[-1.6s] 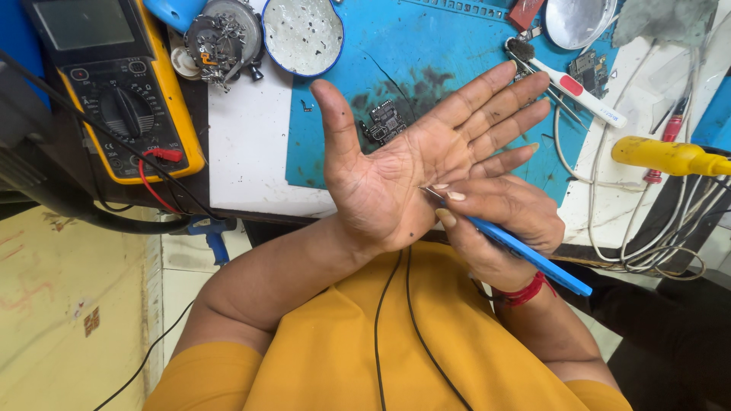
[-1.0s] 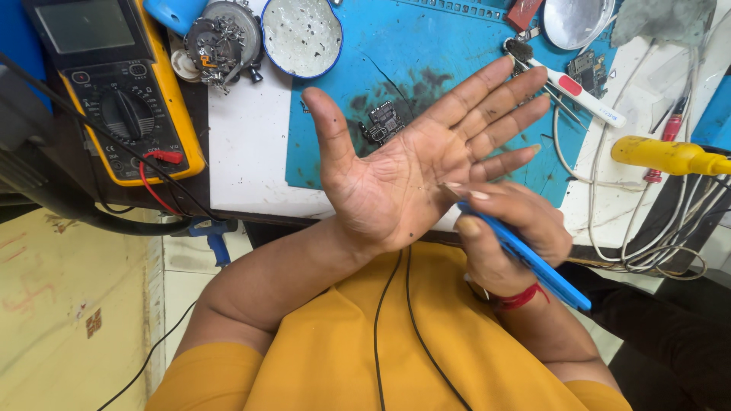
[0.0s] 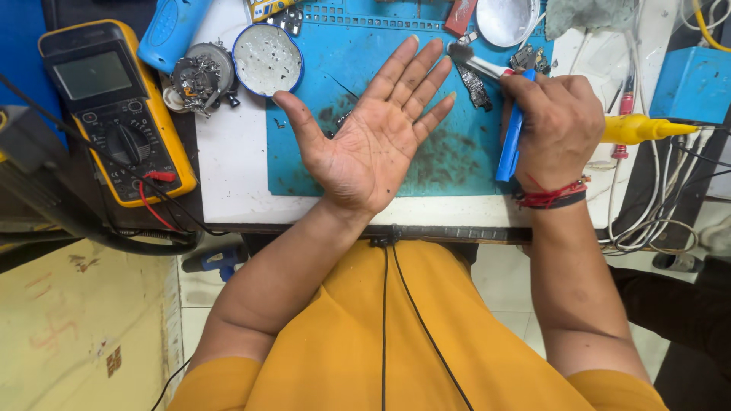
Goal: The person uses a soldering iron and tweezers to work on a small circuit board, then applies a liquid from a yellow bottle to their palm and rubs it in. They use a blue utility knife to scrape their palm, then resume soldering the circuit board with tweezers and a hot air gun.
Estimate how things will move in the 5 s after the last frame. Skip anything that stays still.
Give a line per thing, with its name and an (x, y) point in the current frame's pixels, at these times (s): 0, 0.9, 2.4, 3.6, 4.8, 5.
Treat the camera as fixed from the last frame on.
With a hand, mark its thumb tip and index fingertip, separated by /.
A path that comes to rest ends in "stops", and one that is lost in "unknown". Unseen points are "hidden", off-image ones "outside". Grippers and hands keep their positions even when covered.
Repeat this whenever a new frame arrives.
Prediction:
blue utility knife: (514, 128) (526, 183) (464, 194) (478, 236) (458, 192) (446, 196)
metal tweezers: (499, 112) (512, 149) (450, 181) (381, 212) (356, 178) (350, 169)
red and white toothbrush: (493, 69) (535, 62) stops
left hand: (272, 101)/(412, 47) (269, 105)/(405, 50) (206, 131)/(335, 37) (387, 215)/(394, 194) (381, 172)/(379, 150) (373, 165)/(371, 144)
right hand: (510, 97)/(506, 80) (497, 153)/(510, 141) (448, 180)/(445, 179) (433, 206)/(442, 192) (434, 171)/(436, 153) (427, 173)/(424, 158)

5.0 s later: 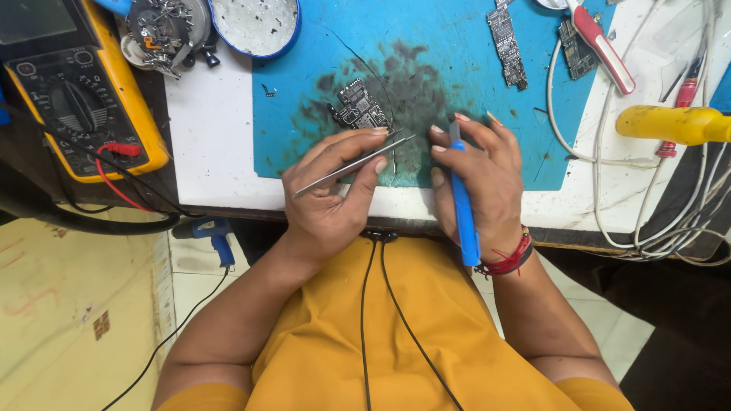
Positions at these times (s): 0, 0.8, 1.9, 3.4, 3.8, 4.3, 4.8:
blue utility knife: (463, 199) (463, 197) (488, 199) (486, 197) (487, 197) (487, 198) (502, 196)
metal tweezers: (352, 167) (372, 167) (374, 156) (382, 158) stops
left hand: (380, 160)/(379, 136) (393, 162)/(396, 139) (394, 160)/(404, 133) (403, 160)/(414, 138) stops
right hand: (442, 168)/(442, 152) (451, 168)/(444, 152) (467, 168)/(464, 151) (466, 169)/(466, 148) (467, 169)/(466, 148) (466, 168)/(468, 148) (474, 166)/(491, 143)

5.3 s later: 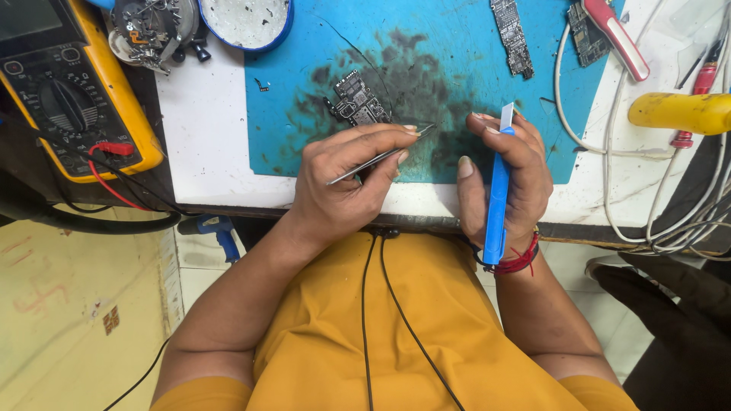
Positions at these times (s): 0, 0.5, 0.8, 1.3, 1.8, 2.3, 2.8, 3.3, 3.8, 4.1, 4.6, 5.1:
blue utility knife: (499, 190) (492, 182) (520, 191) (535, 166) (551, 140) stops
metal tweezers: (378, 158) (379, 156) (371, 158) (365, 160) (366, 162) (364, 165) (364, 166) (364, 167) (364, 169) (366, 172) (373, 190) (366, 177)
left hand: (399, 155)/(411, 137) (393, 153)/(409, 137) (385, 154)/(401, 138) (381, 156)/(395, 141) (381, 160)/(395, 145) (380, 162)/(395, 147) (382, 163)/(394, 147) (382, 163)/(394, 146) (383, 165)/(395, 149) (384, 168)/(393, 151) (393, 177)/(397, 158) (386, 170)/(392, 151)
right hand: (469, 159)/(488, 133) (479, 154)/(508, 116) (531, 173)/(544, 123) (466, 127)/(457, 99) (456, 134)/(445, 130) (453, 139)/(439, 130) stops

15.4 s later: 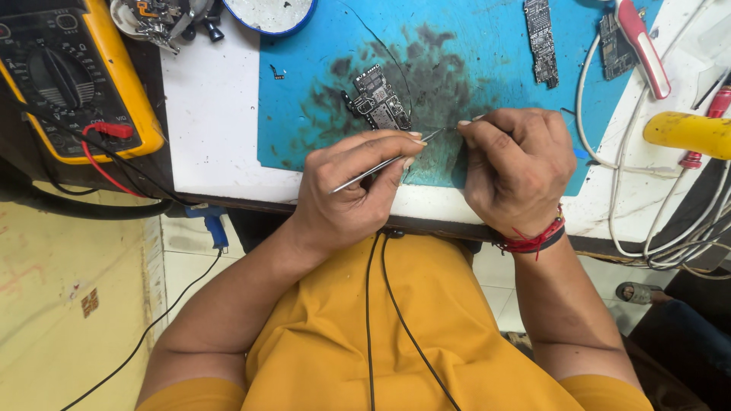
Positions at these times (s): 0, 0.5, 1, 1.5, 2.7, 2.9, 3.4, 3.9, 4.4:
metal tweezers: (385, 163) (390, 192) (544, 244) (673, 339) (509, 295) (453, 345) (360, 272) (411, 329) (444, 168)
black and yellow hot air gun: hidden hidden hidden hidden outside outside (377, 248) (229, 348) (135, 315)
small black circuit board with silver shields: (377, 99) (377, 99) (377, 99) (369, 110) (410, 184) (410, 184) (410, 184) (410, 184) (423, 156)
left hand: (399, 161)/(415, 145) (426, 191)/(421, 163) (458, 210)/(445, 141) (434, 191)/(413, 160) outside outside (351, 377)/(323, 367) outside/(153, 363) outside/(19, 329)
right hand: (479, 131)/(468, 125) (435, 181)/(458, 156) (520, 213)/(542, 209) (683, 307)/(708, 287) (462, 271)/(487, 285) (413, 314)/(423, 339) (348, 288)/(330, 295) (382, 312)/(381, 324) (404, 176)/(432, 138)

